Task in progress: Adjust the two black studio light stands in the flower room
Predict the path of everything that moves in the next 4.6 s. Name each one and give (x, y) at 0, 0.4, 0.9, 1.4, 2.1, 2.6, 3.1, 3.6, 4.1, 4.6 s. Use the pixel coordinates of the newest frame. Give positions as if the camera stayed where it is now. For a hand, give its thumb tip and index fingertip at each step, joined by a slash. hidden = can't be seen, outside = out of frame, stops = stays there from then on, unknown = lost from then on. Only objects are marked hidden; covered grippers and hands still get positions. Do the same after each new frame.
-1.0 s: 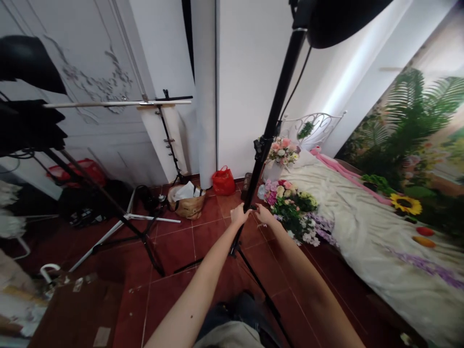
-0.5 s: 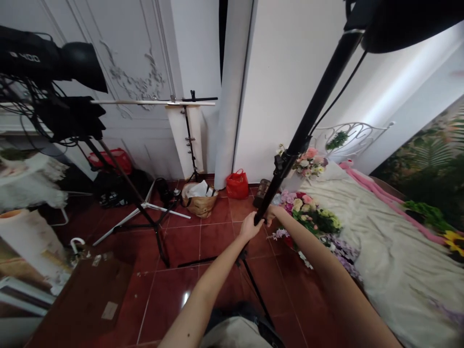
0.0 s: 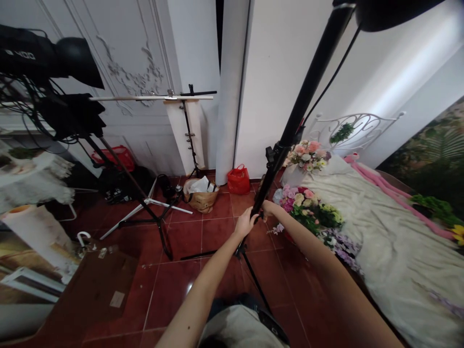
black light stand with dome reflector lamp: (276, 162) (275, 161) (275, 161) (275, 160) (277, 165) (281, 167) (270, 190) (262, 210) stops
left hand: (257, 215)/(256, 208) (258, 215)/(257, 208) (258, 215)/(258, 208) (258, 215)/(257, 208) (258, 217)/(258, 211) (259, 217)/(258, 210) (262, 219)/(259, 213) (256, 220)/(257, 216) stops
right hand: (262, 218)/(259, 211) (265, 214)/(262, 209) (264, 215)/(259, 208) (263, 219)/(262, 213) (263, 231)/(260, 220) (269, 171)/(281, 154) (260, 193)/(266, 186) (255, 212)/(261, 207) (269, 235)/(271, 225) (262, 238)/(261, 227)

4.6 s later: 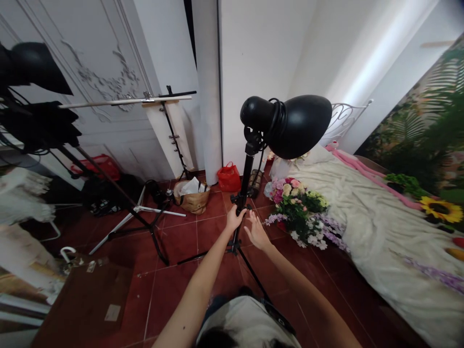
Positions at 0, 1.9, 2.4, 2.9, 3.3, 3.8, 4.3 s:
black light stand with dome reflector lamp: (242, 197) (239, 199) (249, 204) outside stops
right hand: (246, 227)/(246, 218) (257, 302)/(254, 305) outside unknown

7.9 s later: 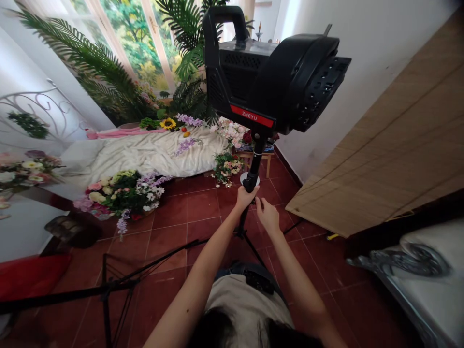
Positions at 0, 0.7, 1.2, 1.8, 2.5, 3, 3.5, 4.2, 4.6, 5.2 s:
black light stand with ZHEYU LED light: (251, 181) (251, 182) (256, 193) (256, 193) hidden hidden hidden hidden hidden hidden
left hand: (258, 187)/(254, 190) (259, 188)/(256, 190) (238, 204)/(238, 201) (69, 294)/(73, 298) outside outside outside outside outside outside
right hand: (258, 200)/(257, 205) (258, 195)/(262, 209) (252, 206)/(259, 209) (158, 245)/(166, 246) outside outside outside outside outside outside

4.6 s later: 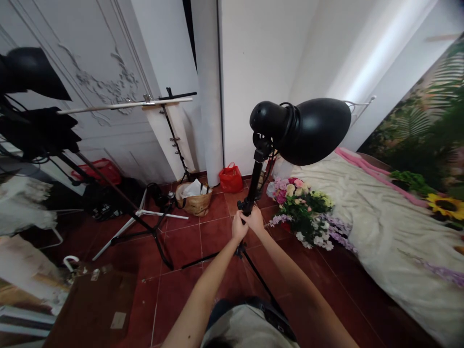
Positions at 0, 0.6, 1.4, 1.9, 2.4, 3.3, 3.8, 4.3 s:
black light stand with dome reflector lamp: (248, 205) (255, 186) (257, 159) (255, 159) (258, 158) (260, 158) (264, 153) (265, 149)
left hand: (249, 220)/(245, 213) (252, 208)/(250, 203) (256, 200)/(253, 205) (257, 200)/(253, 207) (257, 204)/(254, 208) stops
right hand: (242, 213)/(244, 211) (242, 186)/(245, 192) (263, 208)/(258, 207) (258, 201)/(255, 203) (251, 207)/(253, 211) (258, 212)/(255, 213) (254, 208)/(255, 217) (248, 292)/(247, 297)

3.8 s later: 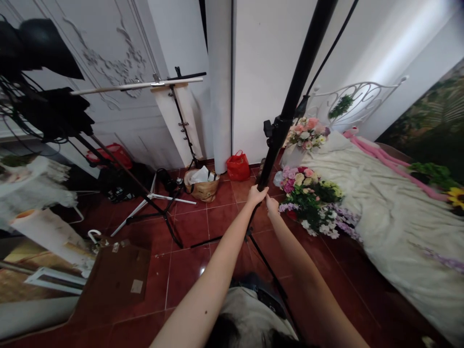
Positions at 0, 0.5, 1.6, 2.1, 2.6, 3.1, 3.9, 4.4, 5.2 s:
black light stand with dome reflector lamp: (278, 135) (281, 132) (275, 217) stops
left hand: (269, 189)/(266, 190) (268, 189)/(266, 190) outside unknown
right hand: (265, 190)/(266, 199) (257, 266)/(256, 270) unknown

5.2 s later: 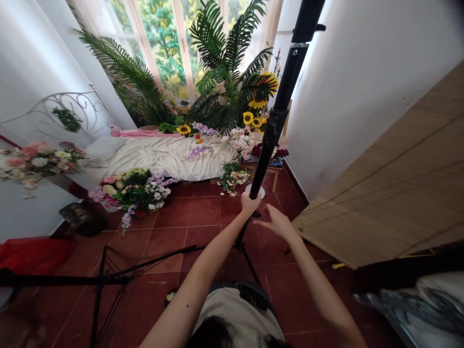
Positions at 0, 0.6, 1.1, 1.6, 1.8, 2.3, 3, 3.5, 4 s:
left hand: (260, 194)/(255, 200) (260, 194)/(256, 200) (260, 194)/(256, 200) (260, 194)/(256, 200) (261, 194)/(256, 200) (261, 194)/(256, 200) (238, 226)/(240, 224) (132, 268)/(135, 268) outside
right hand: (256, 220)/(263, 213) (256, 217)/(256, 225) (259, 214)/(257, 222) (251, 218)/(254, 222) (251, 218)/(252, 221) (258, 212)/(260, 223) (257, 215)/(264, 223) (250, 208)/(245, 217) (100, 229)/(108, 228)

